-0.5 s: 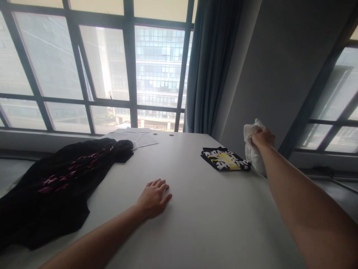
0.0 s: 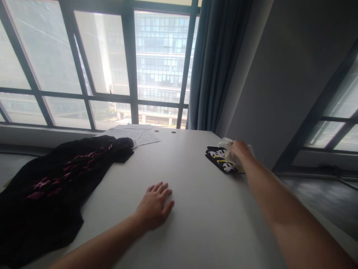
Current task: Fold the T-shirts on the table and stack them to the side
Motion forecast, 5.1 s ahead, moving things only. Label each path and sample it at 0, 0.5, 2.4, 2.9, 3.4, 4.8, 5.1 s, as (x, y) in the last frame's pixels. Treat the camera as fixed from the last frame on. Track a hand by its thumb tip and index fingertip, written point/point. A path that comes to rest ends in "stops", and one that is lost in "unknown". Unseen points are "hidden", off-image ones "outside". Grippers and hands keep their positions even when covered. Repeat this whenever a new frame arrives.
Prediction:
folded white T-shirt: (235, 153) hidden (323, 205) stops
black T-shirt with pink lettering: (56, 185) (56, 185) (125, 181) (131, 189) (152, 206) (164, 213) (164, 213)
left hand: (173, 202)/(174, 193) (173, 202)/(173, 193) (190, 176)/(189, 179) unknown

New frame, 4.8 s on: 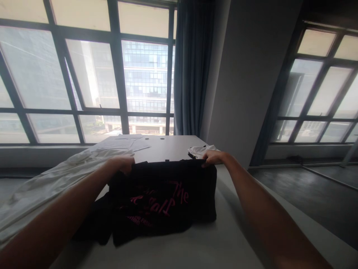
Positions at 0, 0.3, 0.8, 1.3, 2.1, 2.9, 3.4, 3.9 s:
black T-shirt with pink lettering: (157, 203) (157, 204) (153, 201) (147, 195) (147, 191) (149, 187) (157, 201) (152, 212)
left hand: (125, 175)/(128, 173) (123, 171)/(124, 167) unknown
right hand: (204, 169)/(204, 166) (209, 169)/(208, 167) (199, 155)/(199, 151) (176, 167)/(180, 165) (184, 169)/(185, 163) (183, 174)/(183, 173) (215, 162)/(212, 163) (202, 176)/(200, 176)

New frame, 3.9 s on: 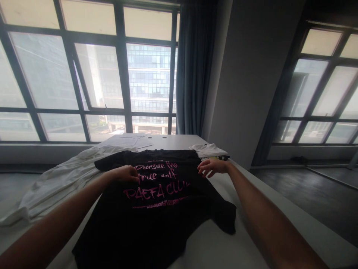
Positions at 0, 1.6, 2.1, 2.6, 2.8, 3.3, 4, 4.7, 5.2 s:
right hand: (201, 169)/(200, 171) (194, 161)/(197, 160) (194, 154)/(196, 155) (191, 158)/(194, 156) stops

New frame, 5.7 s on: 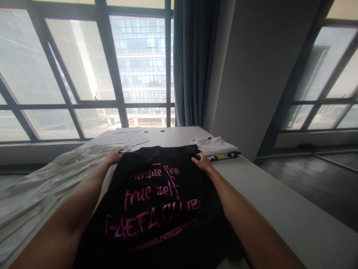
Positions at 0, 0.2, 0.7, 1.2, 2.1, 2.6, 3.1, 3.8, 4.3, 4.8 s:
black T-shirt with pink lettering: (154, 211) (154, 210) (156, 211) (148, 213) (149, 212) (152, 211) (150, 213) (146, 212) (148, 213) (151, 212)
left hand: (126, 154)/(126, 152) (125, 152)/(125, 152) (139, 172)/(141, 163) (140, 167)/(141, 162) (136, 160)/(139, 157) (154, 161)/(153, 155) (145, 157)/(142, 155) (147, 161)/(144, 156) (152, 166)/(147, 160) (143, 162)/(140, 158)
right hand: (192, 158)/(195, 156) (193, 158)/(195, 156) (190, 152)/(194, 150) (147, 162)/(145, 155) (149, 156)/(147, 155) (157, 169)/(155, 166) (159, 166)/(160, 164) (157, 164)/(160, 158) (153, 172)/(154, 165) (156, 169)/(158, 164)

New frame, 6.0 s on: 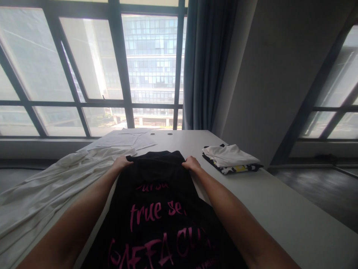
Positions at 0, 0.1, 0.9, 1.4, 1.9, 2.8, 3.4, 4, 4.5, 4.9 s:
black T-shirt with pink lettering: (157, 230) (156, 229) (165, 214) (168, 219) (172, 220) (174, 263) (173, 262) outside outside (171, 254)
left hand: (133, 163)/(129, 162) (132, 163)/(130, 162) (148, 177)/(144, 169) (140, 210)/(137, 193) unknown
right hand: (184, 165)/(185, 164) (183, 165)/(185, 163) (187, 174)/(190, 169) (202, 198)/(212, 196) (234, 209)/(232, 204) outside/(201, 265) outside/(223, 254) outside outside outside/(190, 235)

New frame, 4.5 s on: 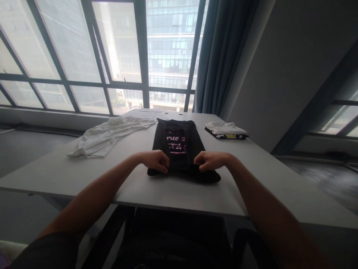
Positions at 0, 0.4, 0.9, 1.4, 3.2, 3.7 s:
left hand: (167, 176)/(165, 172) (172, 159)/(173, 154) (171, 166)/(175, 154) (152, 159)/(159, 156) unknown
right hand: (198, 175)/(199, 172) (189, 155)/(189, 151) (186, 157)/(185, 150) (204, 160)/(197, 151) (198, 136)/(199, 137) (201, 148)/(197, 145)

